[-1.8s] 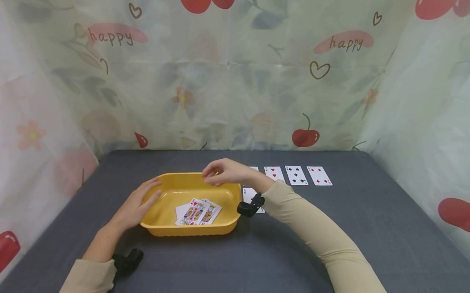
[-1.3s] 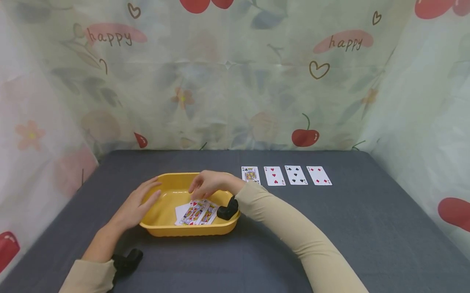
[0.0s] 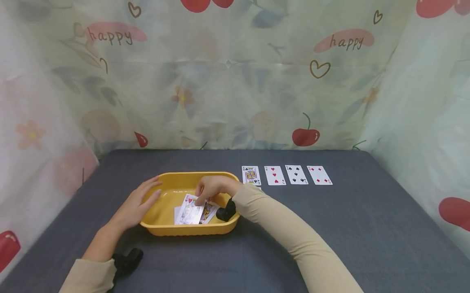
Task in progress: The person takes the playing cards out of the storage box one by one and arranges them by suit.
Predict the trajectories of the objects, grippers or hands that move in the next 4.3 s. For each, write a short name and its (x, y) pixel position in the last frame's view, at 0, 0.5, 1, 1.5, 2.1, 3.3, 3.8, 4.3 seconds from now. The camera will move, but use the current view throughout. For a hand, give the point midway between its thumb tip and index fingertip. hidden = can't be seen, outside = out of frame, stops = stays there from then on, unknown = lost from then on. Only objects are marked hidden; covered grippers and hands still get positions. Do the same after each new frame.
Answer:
king of hearts card: (191, 210) (194, 201) (213, 189) (242, 186) (272, 187) (280, 199) stops
right hand: (201, 199) (200, 183) (218, 172) (243, 168) (272, 171) (271, 176) (219, 176) (194, 194)

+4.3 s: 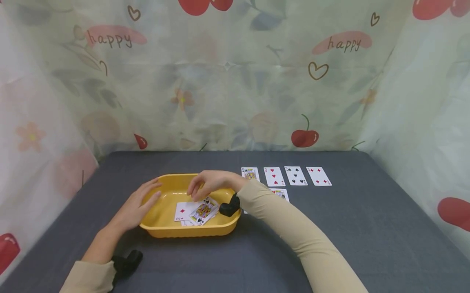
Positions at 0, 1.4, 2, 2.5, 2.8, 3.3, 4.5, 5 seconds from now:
king of spades card: (204, 211) (209, 192) (242, 181) (286, 184) (301, 191) (307, 200) stops
right hand: (194, 196) (209, 178) (245, 169) (289, 172) (304, 180) (310, 190) (201, 180) (190, 195)

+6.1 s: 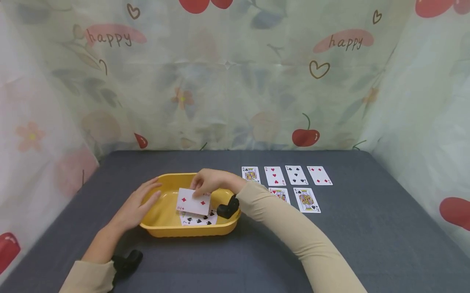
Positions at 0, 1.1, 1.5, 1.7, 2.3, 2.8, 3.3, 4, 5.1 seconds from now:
two of diamonds card: (194, 201) (239, 180) (270, 179) (283, 180) (322, 191) (333, 198) stops
right hand: (195, 193) (244, 171) (275, 171) (288, 173) (325, 183) (335, 191) (330, 189) (259, 177) (195, 198)

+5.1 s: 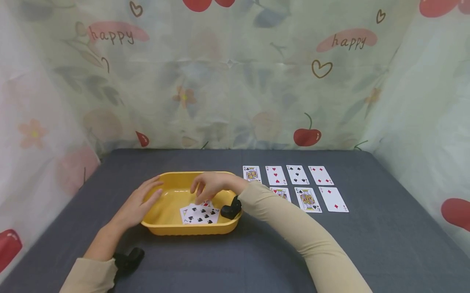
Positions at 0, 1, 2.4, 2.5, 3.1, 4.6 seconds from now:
seven of spades card: (201, 216) (203, 216) (220, 186) (223, 186) (255, 182) (316, 221)
right hand: (196, 196) (201, 208) (224, 173) (228, 172) (258, 169) (317, 206)

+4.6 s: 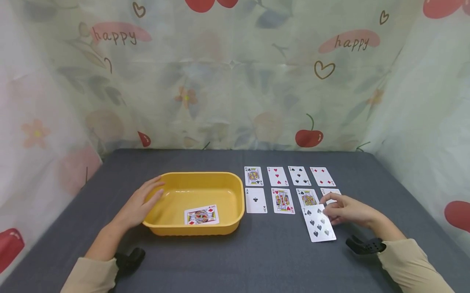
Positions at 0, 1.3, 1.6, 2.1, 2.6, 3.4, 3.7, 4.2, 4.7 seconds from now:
seven of spades card: (319, 223) (325, 235) stops
queen of diamonds card: (201, 216) (201, 216) (201, 216) (201, 216) (201, 216) (202, 216) (202, 217) (203, 216) (203, 205)
right hand: (319, 208) (292, 199) (265, 195) (228, 186) (201, 187) (198, 209) (200, 211) (200, 210) (202, 192)

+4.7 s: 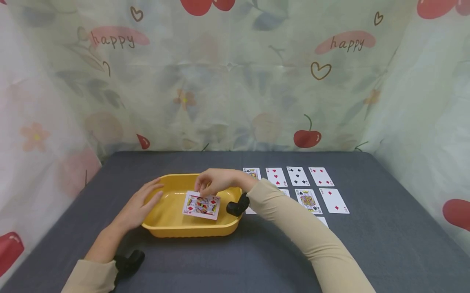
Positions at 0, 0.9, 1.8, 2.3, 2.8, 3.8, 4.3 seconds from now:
queen of diamonds card: (201, 206) (216, 189) (246, 186) (271, 184) (303, 189) (345, 223) (350, 233)
right hand: (201, 193) (216, 175) (246, 172) (271, 170) (303, 175) (342, 206) (345, 216)

